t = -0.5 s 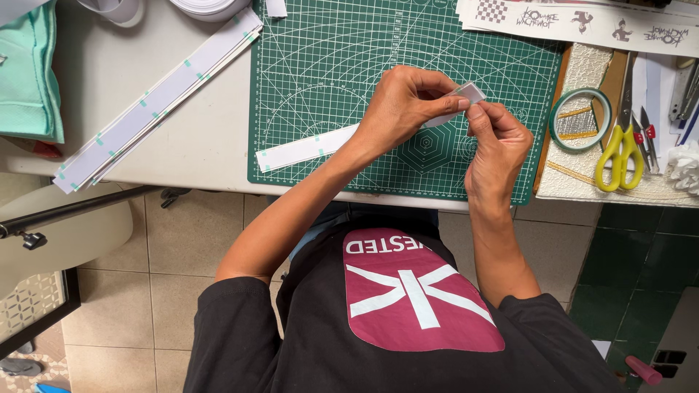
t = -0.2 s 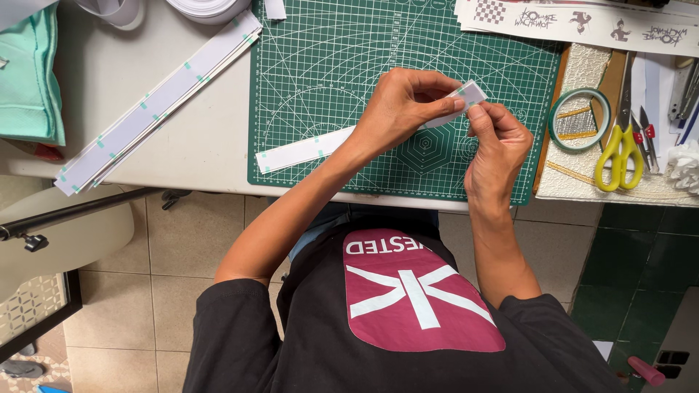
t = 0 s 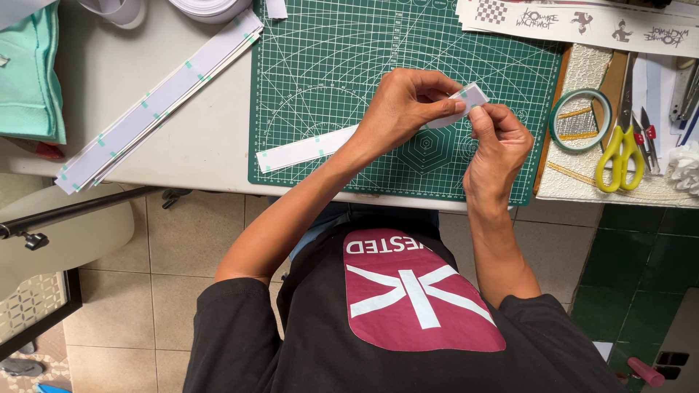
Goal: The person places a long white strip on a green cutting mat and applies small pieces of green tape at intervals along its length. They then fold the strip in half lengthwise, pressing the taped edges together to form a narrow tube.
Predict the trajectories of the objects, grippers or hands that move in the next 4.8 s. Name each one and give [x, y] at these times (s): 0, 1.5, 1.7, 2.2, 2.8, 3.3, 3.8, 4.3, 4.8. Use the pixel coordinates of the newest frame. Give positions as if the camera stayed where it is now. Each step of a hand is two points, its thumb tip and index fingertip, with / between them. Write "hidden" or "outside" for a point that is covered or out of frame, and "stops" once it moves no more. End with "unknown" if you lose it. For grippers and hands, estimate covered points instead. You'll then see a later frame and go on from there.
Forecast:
long white strip with green tape tabs: [369, 133] [371, 134] [392, 131] [389, 123] [373, 96] stops
left hand: [460, 106]/[462, 92] [472, 117]/[469, 69] [480, 162]/[483, 148] [445, 134]/[469, 137] [459, 146]/[464, 144] [460, 148]/[466, 145] stops
right hand: [475, 111]/[472, 110] [486, 105]/[494, 88] [499, 105]/[512, 78] [501, 136]/[516, 104] [478, 149]/[498, 128] [477, 147]/[483, 136] [479, 149]/[482, 136] [479, 149]/[482, 140] [482, 149]/[482, 143]

